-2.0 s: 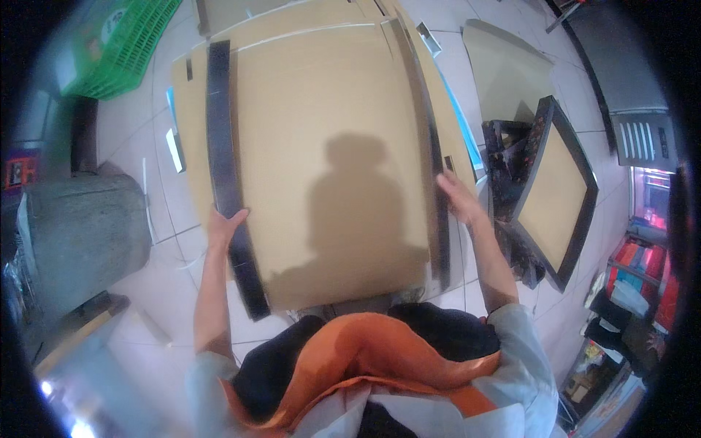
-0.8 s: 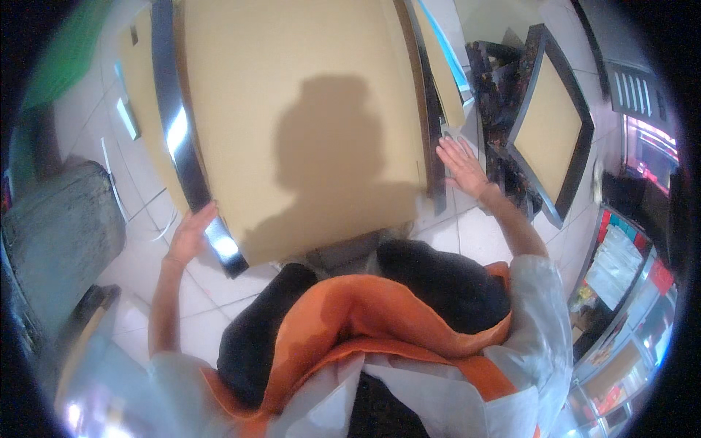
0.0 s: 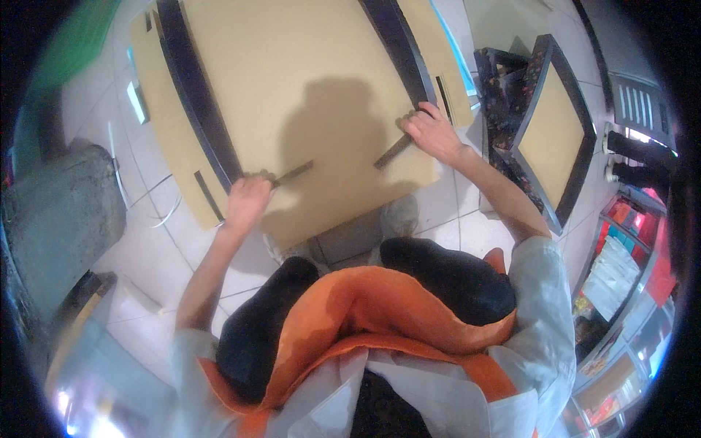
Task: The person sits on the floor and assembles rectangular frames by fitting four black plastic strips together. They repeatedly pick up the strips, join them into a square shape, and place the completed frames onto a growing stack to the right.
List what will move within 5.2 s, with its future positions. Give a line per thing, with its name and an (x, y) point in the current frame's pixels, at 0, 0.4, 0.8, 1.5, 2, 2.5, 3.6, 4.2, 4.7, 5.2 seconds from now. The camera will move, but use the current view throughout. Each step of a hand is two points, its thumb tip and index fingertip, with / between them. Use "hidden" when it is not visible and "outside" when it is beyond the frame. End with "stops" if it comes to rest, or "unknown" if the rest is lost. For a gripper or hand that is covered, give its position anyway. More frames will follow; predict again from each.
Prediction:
black-edged cardboard box tray: (301, 82) (298, 74) (304, 74) (306, 69) (257, 84) (261, 84) (323, 109) (322, 120) (321, 122) (322, 126)
left hand: (269, 191)/(268, 185) (311, 169)/(348, 160) (322, 170)/(357, 160) (317, 169)/(356, 168) (323, 169)/(329, 159) (278, 152)/(273, 140) (265, 236)/(261, 206) (215, 75)/(206, 69) (214, 75)/(218, 70) (221, 64)/(213, 73)
right hand: (415, 135)/(405, 124) (393, 148)/(390, 143) (383, 155)/(381, 147) (411, 196)/(408, 173) (379, 152)/(357, 134) (375, 138)/(359, 123) (428, 212)/(417, 187) (398, 35)/(402, 24) (397, 27)/(396, 24) (399, 17)/(397, 15)

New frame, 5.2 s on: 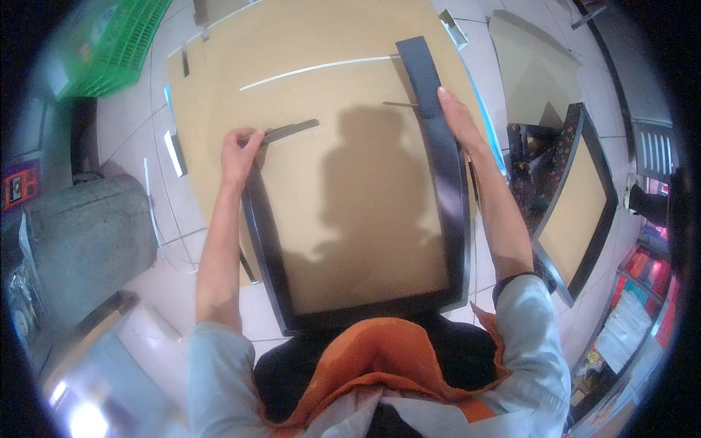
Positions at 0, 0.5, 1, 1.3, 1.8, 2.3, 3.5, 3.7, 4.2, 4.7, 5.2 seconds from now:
left hand: (259, 132)/(251, 138) (261, 133)/(248, 140) (265, 131)/(231, 121) (258, 132)/(238, 128) (239, 158)/(249, 148) (278, 154)/(281, 124) (282, 141)/(289, 123) (255, 141)/(261, 129) (243, 143)/(244, 136) (242, 150)/(245, 134) (335, 126)/(334, 119)
right hand: (436, 94)/(434, 88) (423, 113)/(423, 110) (422, 106)/(451, 82) (423, 103)/(449, 85) (454, 120)/(446, 115) (427, 132)/(410, 106) (415, 112)/(412, 108) (426, 114)/(418, 106) (429, 117)/(424, 105) (426, 116)/(422, 105) (379, 116)/(374, 111)

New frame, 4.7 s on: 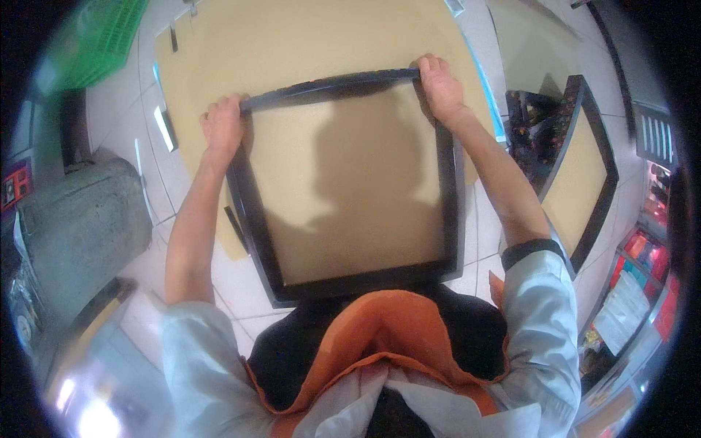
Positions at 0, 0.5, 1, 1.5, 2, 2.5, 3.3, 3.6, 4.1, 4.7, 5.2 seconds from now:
black-edged cardboard box tray: (345, 181) (347, 186) (348, 179) (359, 148) (605, 183) (590, 192) stops
black-edged cardboard box tray: (312, 53) (312, 53) (312, 53) (312, 53) (312, 53) (312, 53) (309, 99) (323, 141) (333, 129) (338, 135) (332, 164)
left hand: (234, 118)/(238, 102) (331, 90)/(329, 82) (240, 125)/(230, 101) (263, 255)/(259, 246) (325, 183)/(325, 153) (223, 202)/(210, 194) (193, 178)/(194, 168) (193, 234)/(191, 218) (231, 208)/(213, 193) (252, 197)/(230, 181) (244, 246)/(261, 220)
right hand: (425, 80)/(420, 68) (376, 79)/(371, 75) (428, 92)/(437, 61) (455, 233)/(464, 214) (572, 279)/(567, 270) (511, 279)/(500, 276) (477, 90)/(476, 83) (488, 120)/(495, 111) (463, 168)/(478, 144) (452, 150)/(462, 136) (461, 160)/(464, 137)

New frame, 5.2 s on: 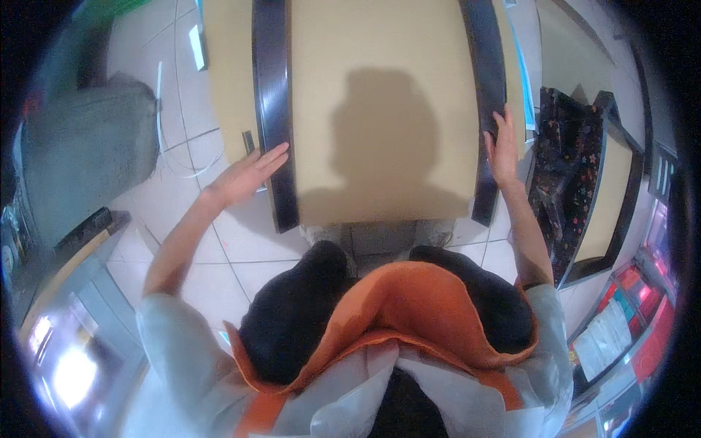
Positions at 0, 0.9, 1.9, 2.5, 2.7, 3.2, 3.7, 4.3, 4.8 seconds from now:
black-edged cardboard box tray: (381, 93) (389, 66) (388, 66) (380, 64) (376, 63) (384, 69) (377, 69) (380, 108) (379, 113)
left hand: (256, 179)/(280, 155) (316, 160)/(321, 155) (399, 155)/(435, 161) (408, 143)/(415, 124) (393, 128)/(397, 122) (353, 172)/(348, 161) (317, 186)/(306, 164) (300, 242)/(299, 216) (288, 26)/(271, 21)
right hand: (491, 134)/(498, 112) (471, 162)/(467, 155) (494, 199)/(485, 195) (461, 161)/(451, 139) (457, 156)/(449, 137) (464, 161)/(462, 137) (474, 171)/(475, 158) (457, 235)/(465, 219) (467, 37)/(478, 32)

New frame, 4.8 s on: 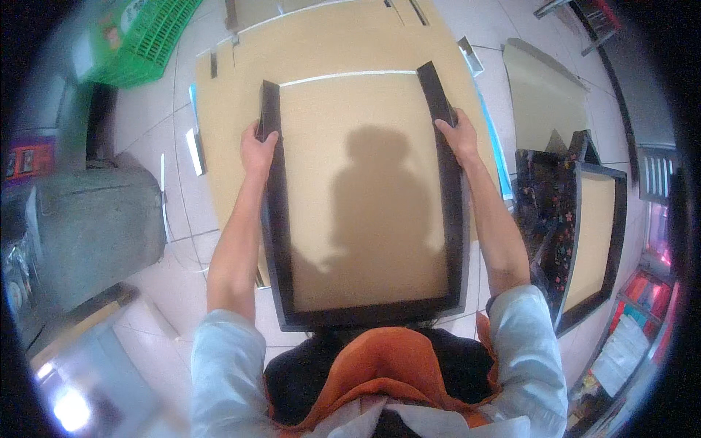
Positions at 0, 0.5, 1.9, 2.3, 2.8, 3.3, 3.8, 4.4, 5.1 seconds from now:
black-edged cardboard box tray: (364, 208) (362, 224) (362, 224) (361, 229) (363, 235) (362, 230) stops
left hand: (274, 133)/(259, 125) (268, 153)/(269, 144) (268, 146)/(253, 139) (254, 174)/(261, 161) (298, 163)/(297, 134) (306, 149)/(306, 138) (266, 150)/(265, 143) (265, 152)/(270, 140) (287, 304)/(273, 289)
right hand: (438, 121)/(449, 111) (437, 135)/(439, 123) (435, 123)/(455, 112) (452, 146)/(447, 131) (434, 151)/(423, 125) (425, 136)/(424, 127) (442, 135)/(439, 127) (440, 134)/(437, 120) (448, 298)/(457, 280)

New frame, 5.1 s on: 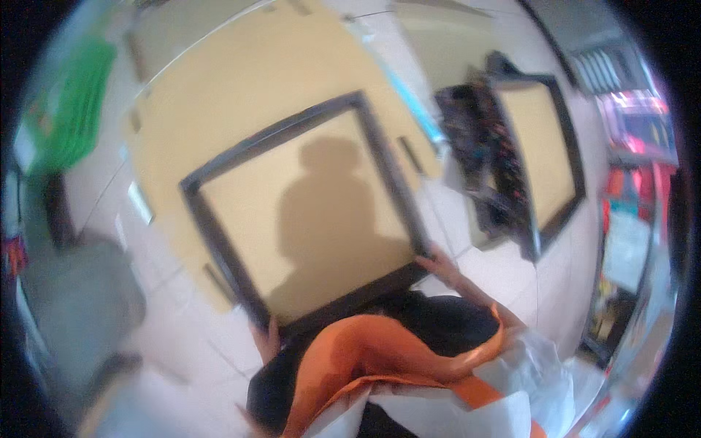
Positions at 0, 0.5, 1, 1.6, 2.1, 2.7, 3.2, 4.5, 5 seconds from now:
black-edged cardboard box tray: (307, 214) (476, 109) (542, 156) (555, 152) stops
black-edged cardboard box tray: (252, 93) (252, 93) (252, 93) (248, 145) (249, 146) (268, 171) (261, 176) (295, 182) (297, 176)
left hand: (267, 314)/(250, 305) (266, 245)/(274, 220) (239, 250)/(237, 241) (192, 237)/(185, 244) (164, 236)/(163, 229) (204, 275)/(201, 268) (212, 245)/(197, 238) (249, 284)/(242, 276) (258, 274)/(251, 269)
right hand: (415, 251)/(418, 232) (553, 234)/(555, 221) (574, 245)/(572, 241) (397, 103)/(406, 95) (403, 99)/(403, 96) (421, 156)/(421, 133) (406, 147)/(409, 136) (440, 204)/(416, 189) (425, 202)/(410, 200)

